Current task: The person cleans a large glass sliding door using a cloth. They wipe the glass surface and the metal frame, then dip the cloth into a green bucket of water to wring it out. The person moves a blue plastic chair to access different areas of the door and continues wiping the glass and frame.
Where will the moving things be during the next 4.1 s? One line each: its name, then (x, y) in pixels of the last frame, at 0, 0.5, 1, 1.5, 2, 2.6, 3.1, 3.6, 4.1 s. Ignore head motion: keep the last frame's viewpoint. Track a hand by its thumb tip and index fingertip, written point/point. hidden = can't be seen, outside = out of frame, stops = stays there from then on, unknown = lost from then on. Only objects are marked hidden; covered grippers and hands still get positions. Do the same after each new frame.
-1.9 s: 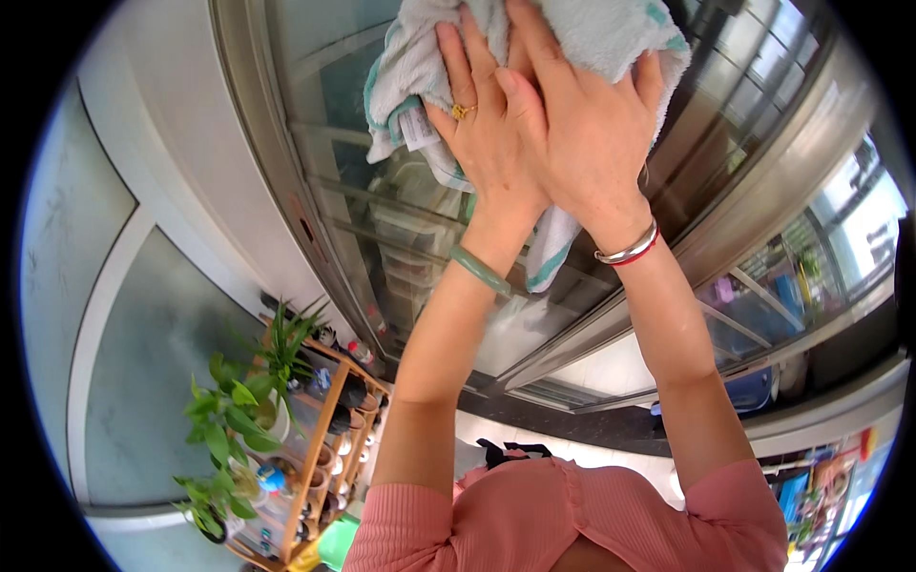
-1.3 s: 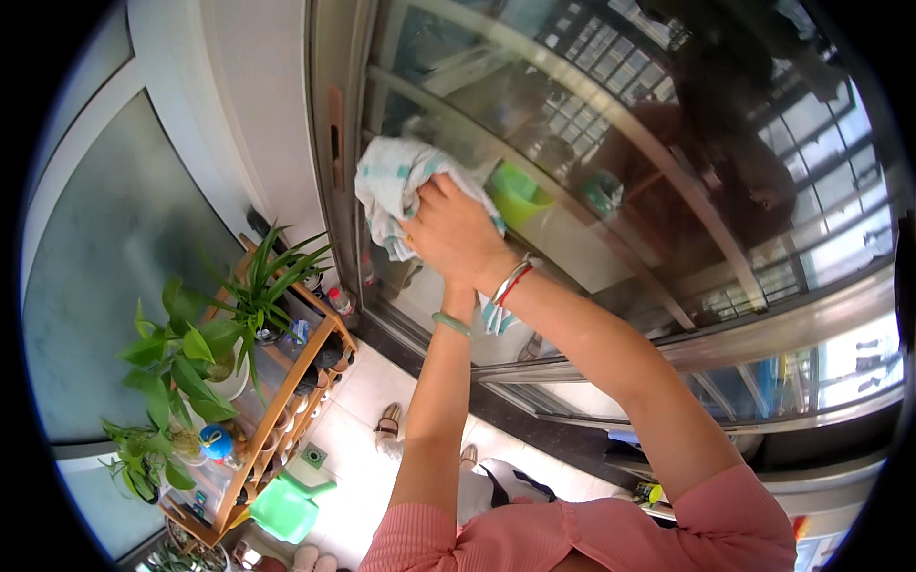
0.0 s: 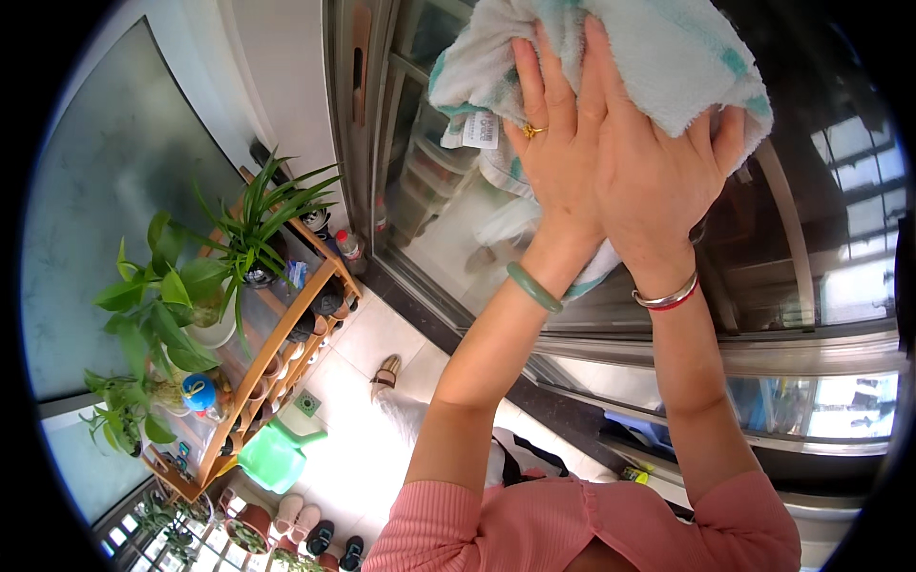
white cloth with teal stripes: (608, 79) (390, 212) (528, 270) (858, 376) (791, 317) (693, 348) (596, 319) (517, 335) (699, 318)
left hand: (612, 105)/(584, 40) (455, 236)/(430, 218) (600, 331)/(581, 296) (856, 363)/(885, 317) (769, 335)/(794, 316) (677, 370)/(687, 353) (600, 333)/(591, 316) (551, 345)/(538, 331) (700, 358)/(702, 325)
right hand: (667, 96)/(642, 32) (403, 234)/(402, 224) (536, 307)/(532, 288) unknown

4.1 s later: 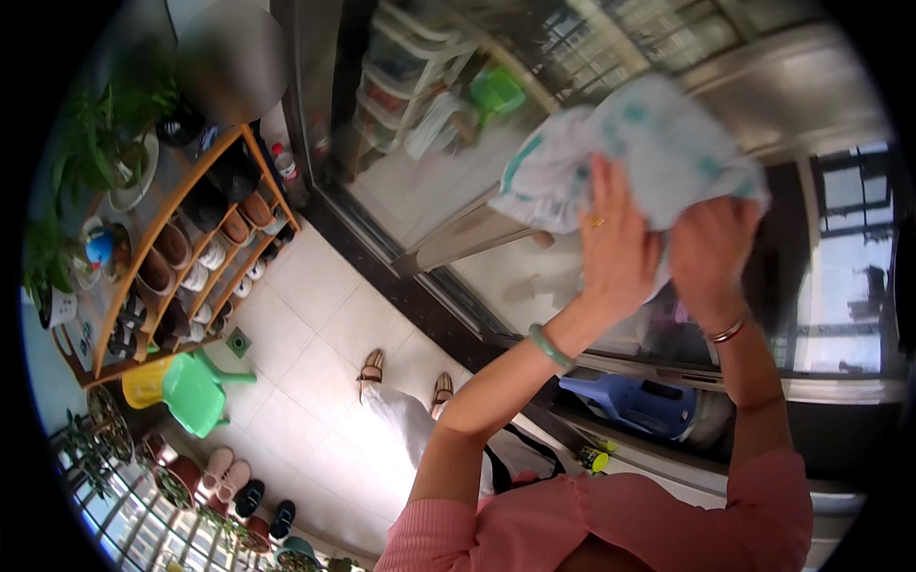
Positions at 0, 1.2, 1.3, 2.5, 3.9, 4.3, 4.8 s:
white cloth with teal stripes: (630, 157) (799, 309) (790, 308) (695, 225) (579, 216) (513, 261) (480, 283)
left hand: (647, 234)/(638, 169) (765, 351)/(787, 324) (755, 350)/(777, 321) (689, 267)/(669, 225) (624, 236)/(583, 206) (545, 260)/(511, 251) (496, 278)/(473, 276)
right hand: (668, 224)/(671, 213) (795, 349)/(816, 326) (787, 345)/(808, 323) (684, 268)/(694, 257) (589, 213)/(589, 180) (507, 261)/(496, 239) (470, 286)/(451, 268)

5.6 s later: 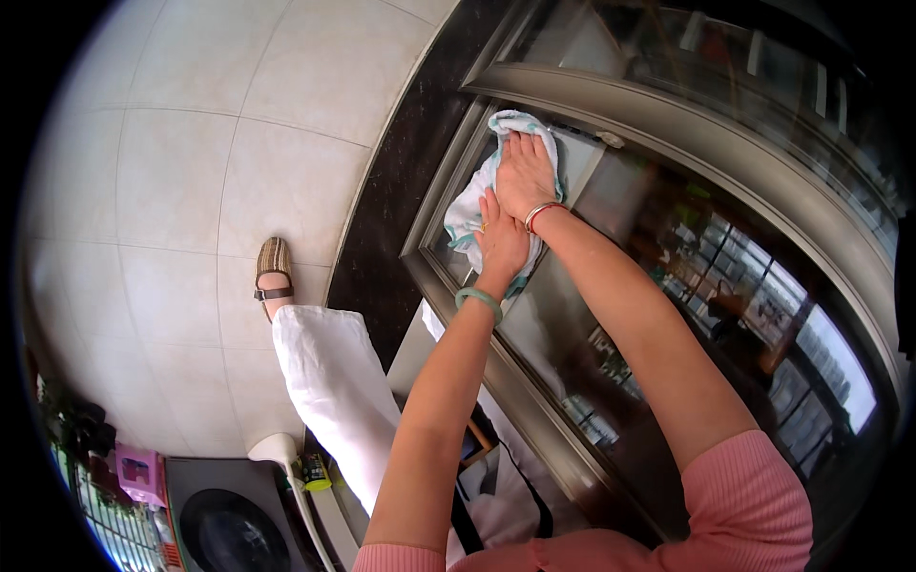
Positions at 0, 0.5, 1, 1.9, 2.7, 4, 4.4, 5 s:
white cloth with teal stripes: (498, 193) (477, 185) (445, 269) (744, 391) outside hidden hidden hidden
left hand: (519, 211)/(506, 189) (492, 196)/(479, 180) (475, 287)/(454, 269) (758, 451)/(760, 409) outside unknown
right hand: (505, 162)/(512, 136) (475, 163)/(485, 138) (445, 255)/(445, 238) (743, 363)/(741, 344) unknown

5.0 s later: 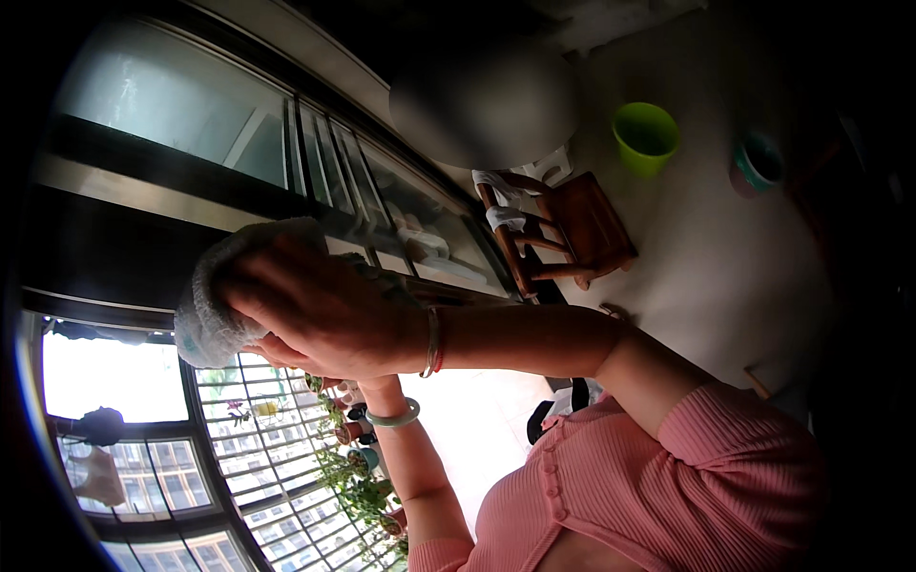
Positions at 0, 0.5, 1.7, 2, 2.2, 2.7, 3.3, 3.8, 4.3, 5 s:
white cloth with teal stripes: (232, 289) (240, 257) (286, 258) (338, 253) (369, 253) (531, 278) (664, 207) (698, 142) (663, 119) (645, 114)
left hand: (362, 303)/(315, 299) (357, 278)/(316, 277) (366, 274)/(336, 271) (389, 274)/(360, 270) (406, 274)/(381, 267) (514, 287)/(505, 278) (652, 210)/(641, 202) (688, 144)/(678, 142) (664, 119)/(663, 126) (654, 115)/(648, 123)
right hand: (257, 339)/(224, 290) (259, 285)/(237, 241) (312, 270)/(289, 243) (359, 269)/(340, 249) (392, 261)/(373, 245) (500, 262)/(505, 261) (645, 188)/(642, 189) (681, 121)/(676, 123) (650, 113)/(649, 114) (638, 111)/(633, 115)

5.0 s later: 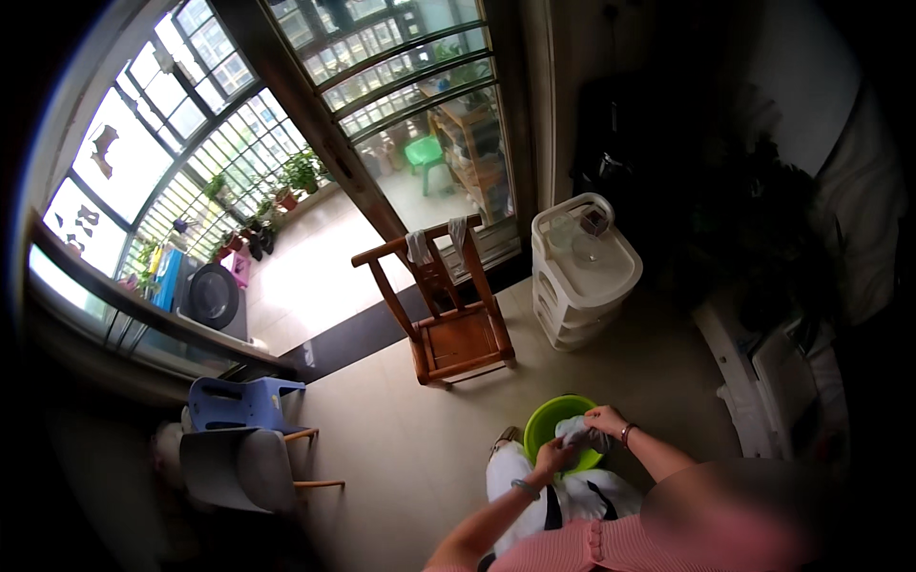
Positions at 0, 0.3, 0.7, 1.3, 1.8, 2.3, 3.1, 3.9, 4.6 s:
white cloth with teal stripes: (580, 433) (588, 434) (571, 431) (560, 434) (559, 436) (565, 443) (569, 440) (579, 440) (578, 446)
left hand: (572, 445)/(569, 436) (583, 457)/(570, 441) (568, 456)/(568, 447) (565, 443)/(544, 442) (548, 435)/(550, 435) (554, 441)/(560, 437) (558, 442)/(543, 446) (569, 440)/(577, 436) (585, 442)/(578, 448)
right hand: (583, 425)/(584, 419) (590, 421)/(587, 410) (593, 425)/(586, 419) (573, 436)/(565, 418) (561, 437)/(559, 429) (552, 457)/(556, 449) (568, 430)/(570, 426) (580, 417)/(577, 425) (567, 438)/(566, 435)

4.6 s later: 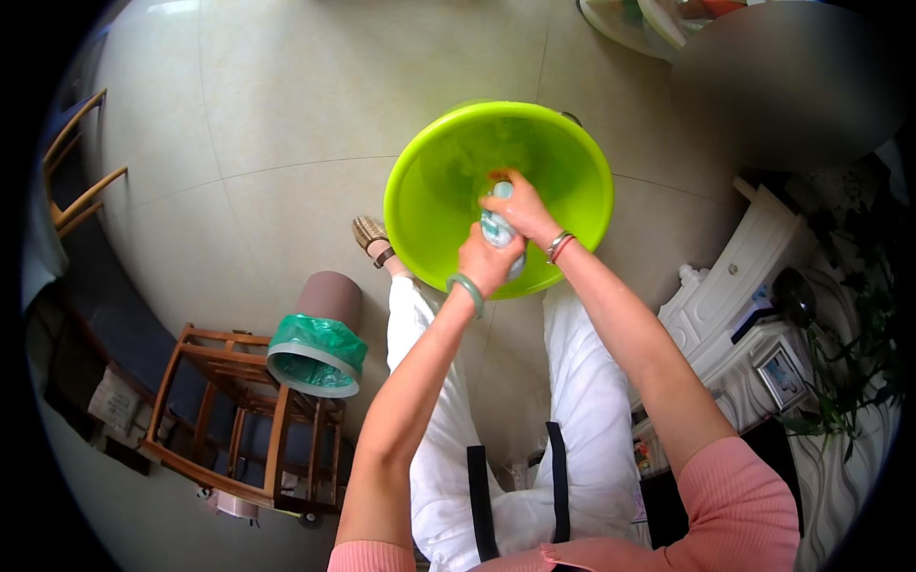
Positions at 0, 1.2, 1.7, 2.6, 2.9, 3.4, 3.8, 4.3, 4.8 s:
white cloth with teal stripes: (501, 226) (499, 241) (517, 261) (519, 239) (519, 269) (279, 509) hidden hidden hidden
left hand: (521, 235)/(496, 224) (519, 246)/(522, 241) (539, 309)/(543, 311) (513, 243)/(510, 233) (483, 244)/(522, 255) (207, 479)/(250, 406) unknown
right hand: (490, 195)/(489, 180) (500, 201)/(474, 216) (480, 226)/(499, 240) (522, 192)/(502, 206) (533, 182)/(520, 187) (160, 510)/(144, 442) unknown

